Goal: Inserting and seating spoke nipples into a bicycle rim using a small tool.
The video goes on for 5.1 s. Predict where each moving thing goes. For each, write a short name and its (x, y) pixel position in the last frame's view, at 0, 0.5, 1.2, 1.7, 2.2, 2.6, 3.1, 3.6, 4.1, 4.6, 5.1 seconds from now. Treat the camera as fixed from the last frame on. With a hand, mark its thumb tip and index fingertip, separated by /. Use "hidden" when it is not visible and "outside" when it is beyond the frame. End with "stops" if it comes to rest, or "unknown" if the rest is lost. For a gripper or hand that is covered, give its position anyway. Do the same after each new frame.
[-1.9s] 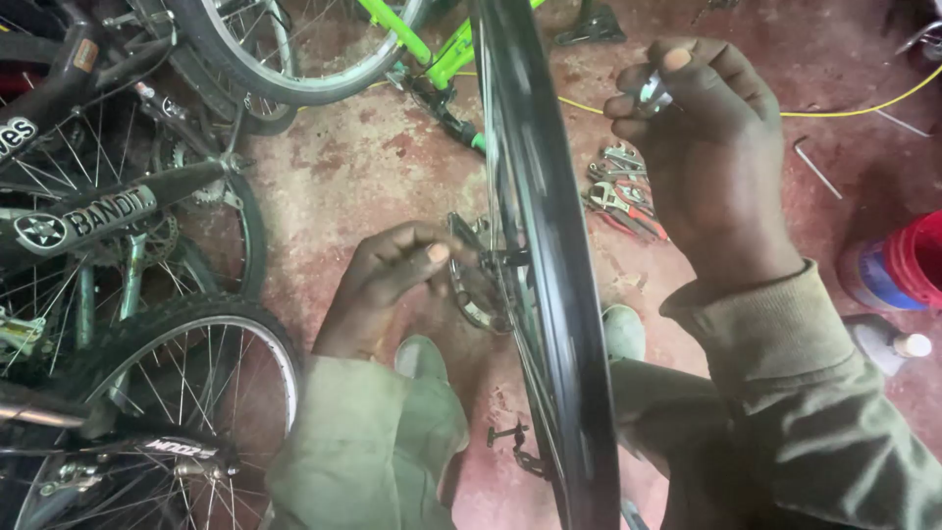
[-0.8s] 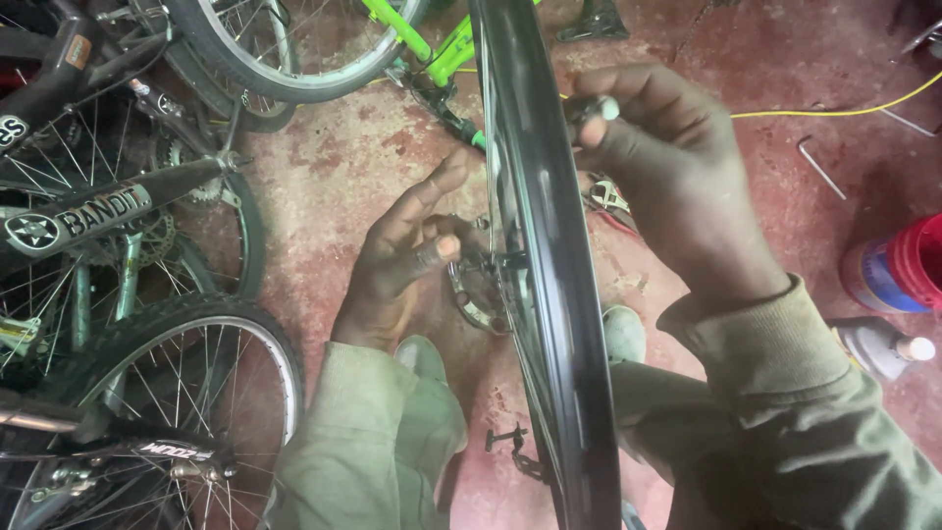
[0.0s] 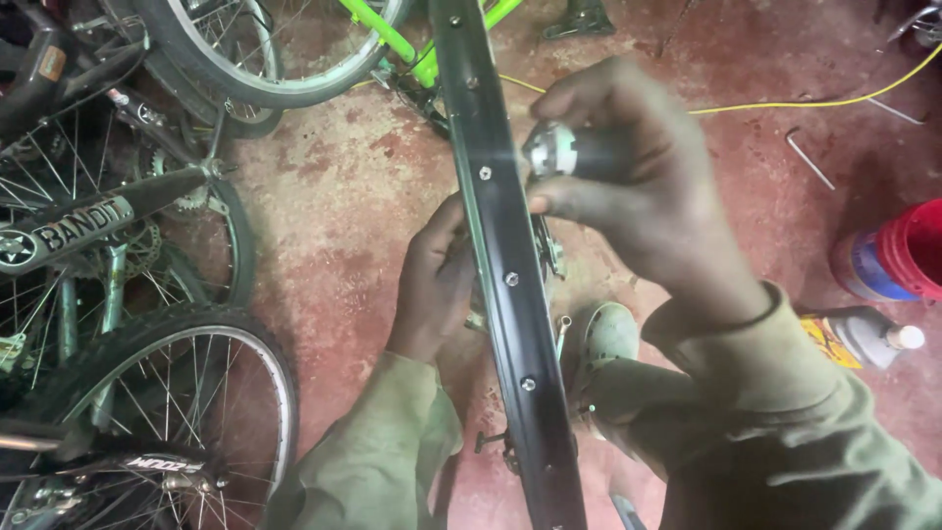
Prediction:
black tireless bicycle wheel: (509, 272) (505, 260) (494, 253) (491, 248) (491, 247) (499, 249) (515, 249) (505, 247) (500, 241) (509, 241) (510, 243)
small round silver spoke wrench: (551, 149) (527, 175) (539, 152) (519, 146) (536, 148) (530, 135) (539, 155) (526, 172) (518, 158) (520, 131) (528, 161)
left hand: (488, 223)/(503, 197) (493, 242)/(504, 215) (505, 237)/(515, 213) (506, 244)/(522, 215) (507, 250)/(510, 228) (506, 246)/(513, 239) (512, 251)/(518, 240) (509, 257)/(520, 207) (501, 238)/(516, 221) (505, 234)/(519, 214) (503, 242)/(519, 213)
right hand: (529, 204)/(551, 120) (520, 222)/(499, 140) (548, 123)/(545, 112) (521, 115)/(526, 129) (518, 189)/(486, 131) (504, 155)/(498, 142) (513, 183)/(494, 165) (520, 186)/(523, 137) (516, 171)/(502, 127) (516, 178)/(541, 107) (524, 190)/(510, 124)

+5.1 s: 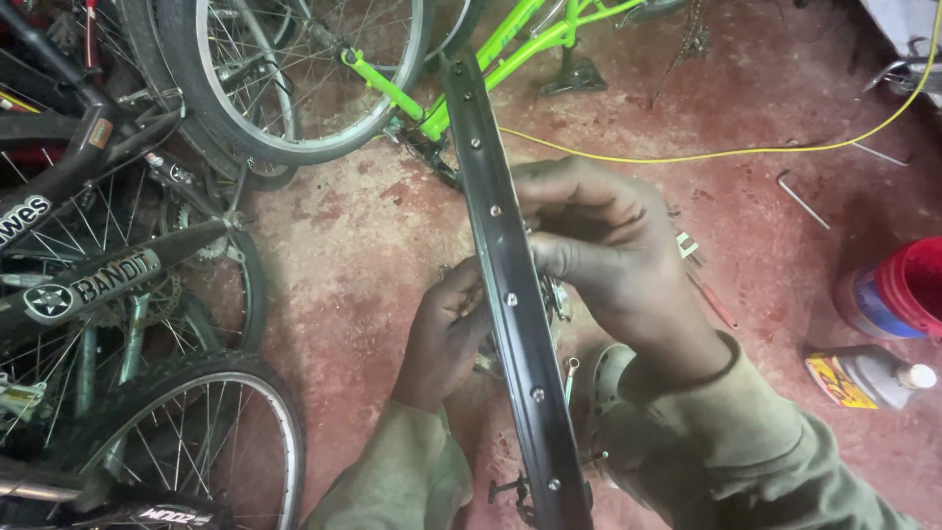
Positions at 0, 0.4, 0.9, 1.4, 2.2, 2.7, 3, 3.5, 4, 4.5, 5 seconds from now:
small round silver spoke wrench: (527, 230) (528, 233) (530, 237) (537, 238) (544, 249) hidden hidden hidden hidden hidden hidden
left hand: (507, 294)/(521, 266) (508, 311)/(519, 277) (514, 316)/(516, 276) (512, 298)/(519, 282) (519, 305)/(522, 299) (515, 312)/(527, 292) (509, 297)/(525, 281) (511, 298)/(521, 270) (513, 298)/(520, 273) (521, 306)/(510, 282) (527, 322)/(527, 284)
right hand: (524, 254)/(511, 198) (527, 278)/(500, 262) (515, 244)/(513, 217) (520, 263)/(510, 235) (555, 237)/(521, 256) (548, 270)/(461, 255) (536, 235)/(485, 246) (534, 237)/(460, 201) (536, 233)/(460, 218) (518, 224)/(478, 219) (502, 282)/(498, 284)

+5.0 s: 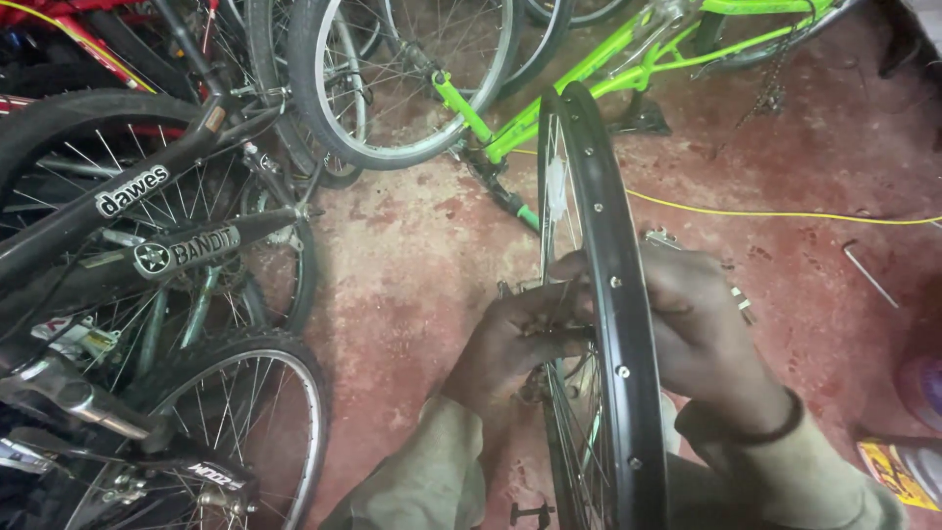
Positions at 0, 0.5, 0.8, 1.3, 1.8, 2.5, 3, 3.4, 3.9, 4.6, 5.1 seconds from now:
small round silver spoke wrench: hidden hidden (641, 252) (633, 225) (640, 255) hidden hidden hidden hidden (648, 279) hidden
left hand: (590, 347)/(596, 311) (587, 338)/(585, 321) (563, 351)/(592, 305) (552, 308)/(554, 262) (567, 303)/(566, 300) (561, 291)/(563, 276) (566, 295)/(568, 285) (564, 295)/(573, 287) (561, 290)/(572, 285) (562, 289)/(571, 282) (559, 294)/(566, 277)
right hand: (587, 303)/(581, 304) (597, 283)/(583, 303) (633, 272)/(603, 284) (629, 237)/(589, 206) (615, 260)/(626, 232) (613, 263)/(629, 254) (603, 270)/(600, 253) (586, 290)/(625, 283) (600, 273)/(628, 271) (597, 265)/(604, 237) (605, 247)/(633, 250)

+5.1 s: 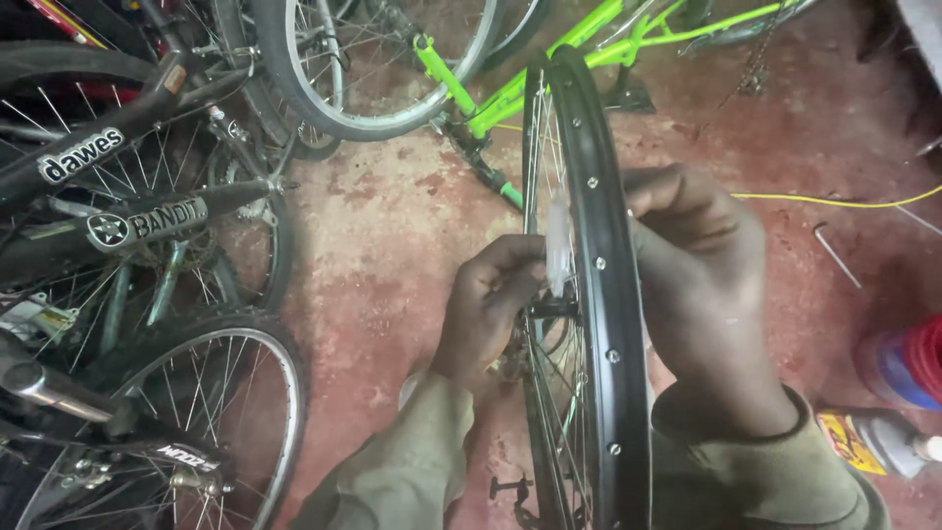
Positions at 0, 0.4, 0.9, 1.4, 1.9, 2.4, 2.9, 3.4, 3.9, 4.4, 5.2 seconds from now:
black tireless bicycle wheel: (592, 294) (590, 287) (588, 283) (589, 273) (578, 268) (582, 267) (588, 265) (580, 267) (576, 269) (574, 263) (574, 250)
small round silver spoke wrench: hidden hidden hidden (643, 305) (621, 222) hidden hidden hidden hidden hidden hidden
left hand: (545, 267)/(552, 251) (538, 261)/(560, 257) (542, 256)/(547, 213) (551, 284)/(537, 214) (562, 265)/(561, 251) (561, 290)/(556, 261) (571, 314)/(579, 292) (557, 298)/(535, 300) (542, 283)/(537, 267) (552, 304)/(548, 267) (548, 290)/(548, 268)
right hand: (596, 216)/(626, 219) (600, 245)/(616, 243) (612, 284)/(602, 265) (607, 324)/(624, 318) (589, 244)/(580, 225) (588, 243)/(564, 231) (633, 330)/(572, 327) (620, 319)/(572, 313) (582, 270)/(581, 265) (581, 279)/(586, 274) (569, 278)/(582, 262)

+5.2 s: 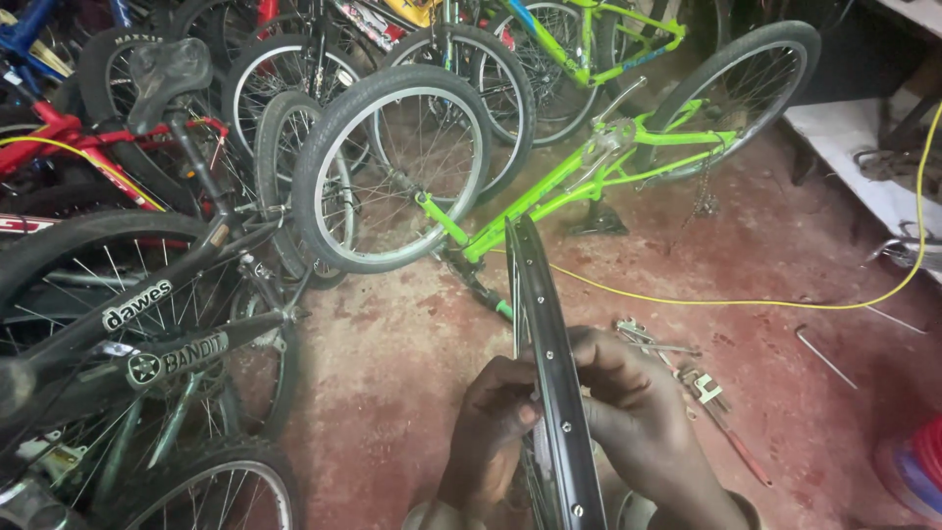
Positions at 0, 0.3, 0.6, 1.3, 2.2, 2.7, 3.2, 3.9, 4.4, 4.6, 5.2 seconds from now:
small round silver spoke wrench: hidden hidden (580, 361) (576, 367) (584, 389) (580, 388) (586, 382) (578, 370) (584, 329) (573, 333) hidden
left hand: (534, 409)/(533, 389) (540, 413)/(535, 385) (532, 417)/(537, 393) (537, 418)/(543, 348) (554, 425)/(558, 366) (549, 421)/(555, 372) (550, 430)/(544, 385) (513, 392)/(509, 372) (528, 392)/(526, 359) (537, 398)/(530, 371) (531, 390)/(527, 381)
right hand: (546, 400)/(556, 386) (560, 399)/(552, 391) (582, 399)/(592, 353) (565, 385)/(565, 343) (590, 416)/(570, 379) (575, 402)/(564, 366) (573, 399)/(559, 373) (565, 383)/(568, 384) (574, 349)/(575, 338) (586, 349)/(551, 343) (574, 391)/(560, 395)

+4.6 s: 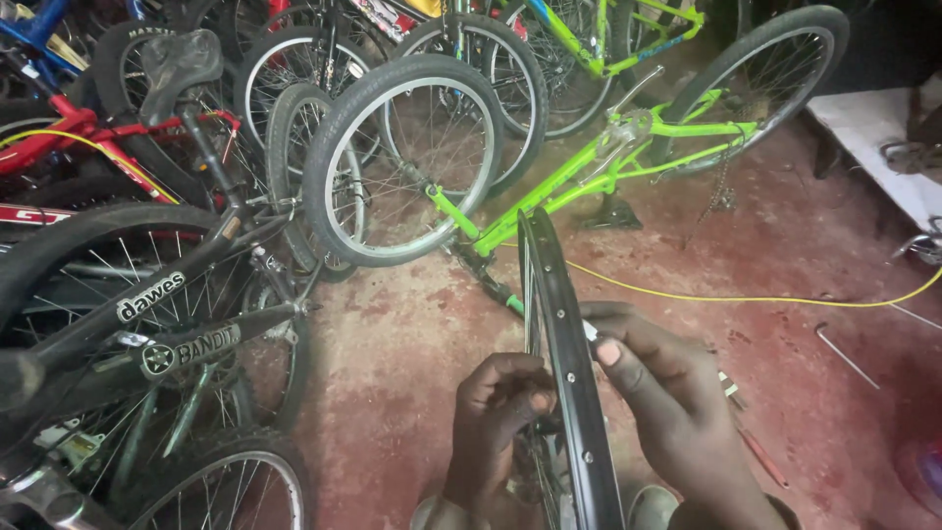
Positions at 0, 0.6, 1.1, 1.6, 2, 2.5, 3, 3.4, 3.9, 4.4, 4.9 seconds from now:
small round silver spoke wrench: (589, 331) hidden hidden hidden hidden (557, 386) (550, 375) (561, 371) (574, 366) (588, 360) hidden
left hand: (549, 397)/(542, 369) (543, 389)/(539, 379) (543, 384)/(538, 376) (550, 396)/(538, 380) (554, 402)/(546, 377) (562, 411)/(554, 402) (554, 403)/(543, 396) (555, 403)/(547, 391) (541, 391)/(537, 373) (539, 388)/(541, 380) (538, 386)/(533, 384)
right hand: (602, 349)/(565, 341) (590, 392)/(575, 396) (570, 397)/(564, 399) (561, 396)/(580, 380) (552, 406)/(585, 349) (586, 412)/(569, 383) (599, 388)/(585, 376) (577, 418)/(587, 399) (576, 386)/(591, 366) (586, 385)/(588, 329) (592, 402)/(591, 345)

